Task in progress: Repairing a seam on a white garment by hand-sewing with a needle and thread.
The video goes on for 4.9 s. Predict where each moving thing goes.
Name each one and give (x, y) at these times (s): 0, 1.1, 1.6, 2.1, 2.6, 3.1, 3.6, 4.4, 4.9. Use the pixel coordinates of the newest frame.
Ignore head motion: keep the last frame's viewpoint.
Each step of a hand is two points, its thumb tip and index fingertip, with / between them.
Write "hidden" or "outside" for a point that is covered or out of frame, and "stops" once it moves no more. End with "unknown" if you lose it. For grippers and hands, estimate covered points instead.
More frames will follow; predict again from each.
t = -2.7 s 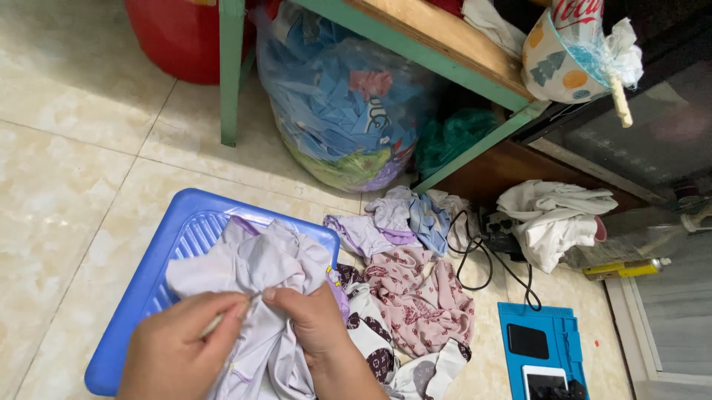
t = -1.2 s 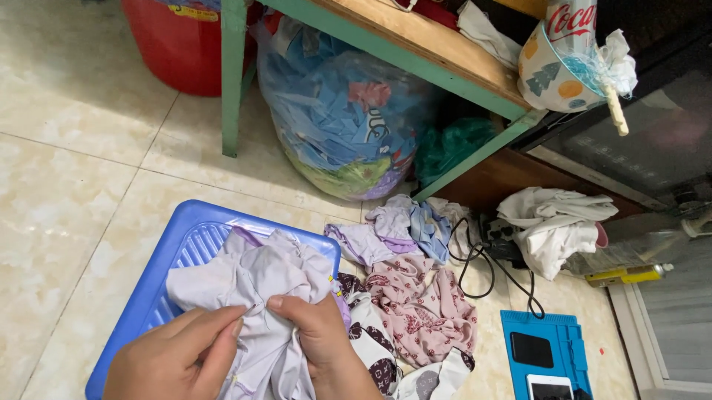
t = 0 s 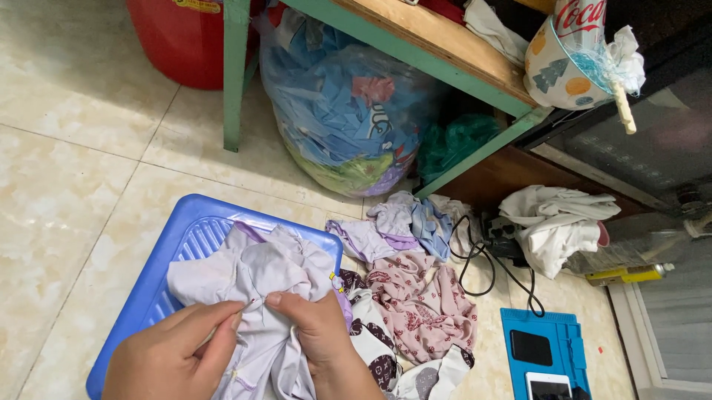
right hand: (266, 299)/(271, 265) (267, 299)/(271, 258) (270, 301)/(273, 262) (268, 301)/(273, 272) (271, 301)/(274, 262) (283, 302)/(273, 267) (266, 295)/(267, 260) stops

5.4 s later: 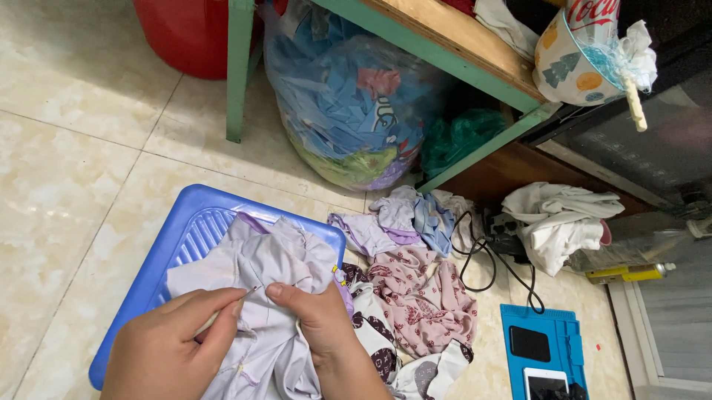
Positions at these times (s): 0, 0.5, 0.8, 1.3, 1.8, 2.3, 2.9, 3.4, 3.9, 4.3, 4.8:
pale lavender-white garment: (263, 309) (263, 310) (264, 310) (263, 310) (263, 306) (256, 301) (256, 294) (253, 297) (258, 300) stops
cream-handled seam ripper: (217, 317) (220, 315) (216, 321) (218, 315) (221, 315) (202, 289) (213, 303) (211, 294) (223, 311) stops
left hand: (229, 310)/(242, 295) (235, 308)/(249, 293) (235, 314)/(248, 299) (232, 309)/(245, 290) (239, 307)/(250, 295) (232, 282)/(225, 258) (224, 299)/(227, 290) (233, 292)/(228, 275) (229, 312)/(240, 297) (223, 305)/(233, 290) (229, 304)/(242, 290)
right hand: (268, 291)/(273, 250) (267, 290)/(272, 251) (268, 290)/(274, 249) (268, 290)/(275, 252) (266, 289)/(271, 251) (268, 302)/(268, 264) (261, 303)/(261, 262) (260, 298)/(260, 254) (272, 295)/(268, 255) stops

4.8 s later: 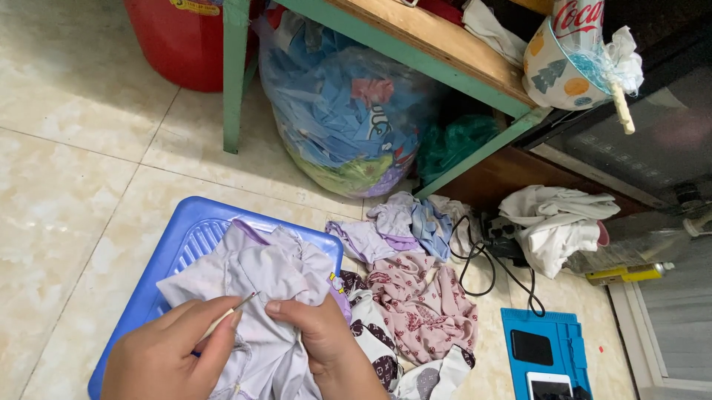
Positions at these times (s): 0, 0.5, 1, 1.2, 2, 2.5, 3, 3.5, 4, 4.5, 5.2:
pale lavender-white garment: (256, 312) (258, 314) (254, 310) (237, 312) (271, 311) (252, 312) (242, 306) (261, 300) (250, 313) (266, 318) (258, 314)
cream-handled seam ripper: (221, 319) (203, 335) (161, 302) (137, 320) (203, 352) (149, 311) (162, 315) (169, 308) (188, 288) (221, 320) (202, 304)
left hand: (227, 315)/(240, 301) (226, 330)/(234, 317) (203, 291)/(203, 286) (187, 294)/(183, 289) (218, 346)/(238, 347) (205, 312)/(203, 277) (210, 297)/(201, 282) (210, 294)/(204, 286) (215, 280)/(208, 270) (230, 322)/(236, 299) (228, 298)/(222, 305)
right hand: (267, 309)/(266, 269) (271, 301)/(267, 265) (278, 323)/(273, 276) (271, 375)/(277, 341) (298, 292)/(315, 237) (291, 320)/(300, 306) (236, 335)/(228, 310) (292, 304)/(285, 277) (260, 301)/(256, 262) (268, 294)/(266, 263) (259, 329)/(257, 284)

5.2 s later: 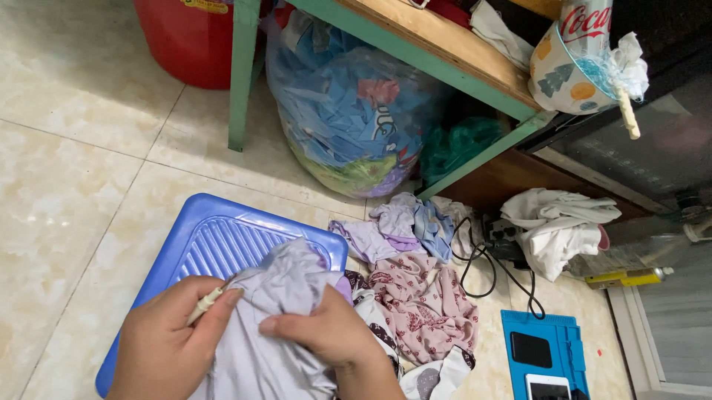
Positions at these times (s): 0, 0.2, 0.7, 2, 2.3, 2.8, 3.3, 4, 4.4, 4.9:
cream-handled seam ripper: (207, 302) (215, 301) (223, 331) (217, 321) (218, 322) (210, 334) (207, 326) (222, 297) (229, 296) (190, 289)
left hand: (233, 296)/(227, 303) (238, 299)/(232, 289) (231, 327)/(241, 315) (228, 321)/(240, 310) (230, 322)/(240, 310) (241, 329)/(252, 321) (233, 322)/(245, 311) (226, 302)/(238, 288) (230, 299)/(240, 286) (215, 276)/(223, 269)
right hand: (263, 328)/(262, 283) (273, 315)/(266, 276) (275, 298)/(272, 266) (274, 299)/(270, 269) (274, 298)/(270, 268) (271, 299)/(268, 260) (270, 302)/(268, 263) (274, 300)/(265, 265) (275, 298)/(264, 261) (275, 293)/(269, 262)

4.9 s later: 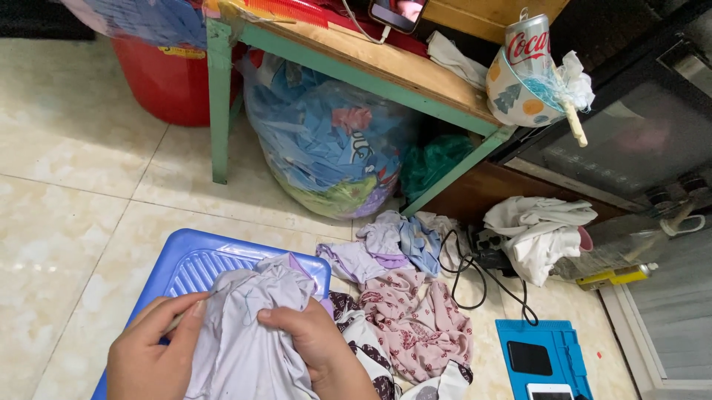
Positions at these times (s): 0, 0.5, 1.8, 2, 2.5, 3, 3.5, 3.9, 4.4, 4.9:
cream-handled seam ripper: (176, 322) (206, 318) (212, 332) (213, 332) (215, 333) (196, 333) (213, 333) (203, 337) (213, 332) (218, 332)
left hand: (200, 307)/(208, 299) (213, 317)/(220, 309) (218, 319)/(226, 317) (217, 319)/(227, 317) (219, 318)/(229, 318) (213, 322)/(220, 318) (217, 318)/(226, 319) (221, 327)/(227, 323) (218, 318)/(226, 321) (227, 326)/(234, 324)
right hand: (259, 319)/(254, 289) (270, 300)/(266, 288) (261, 313)/(256, 290) (260, 313)/(257, 291) stops

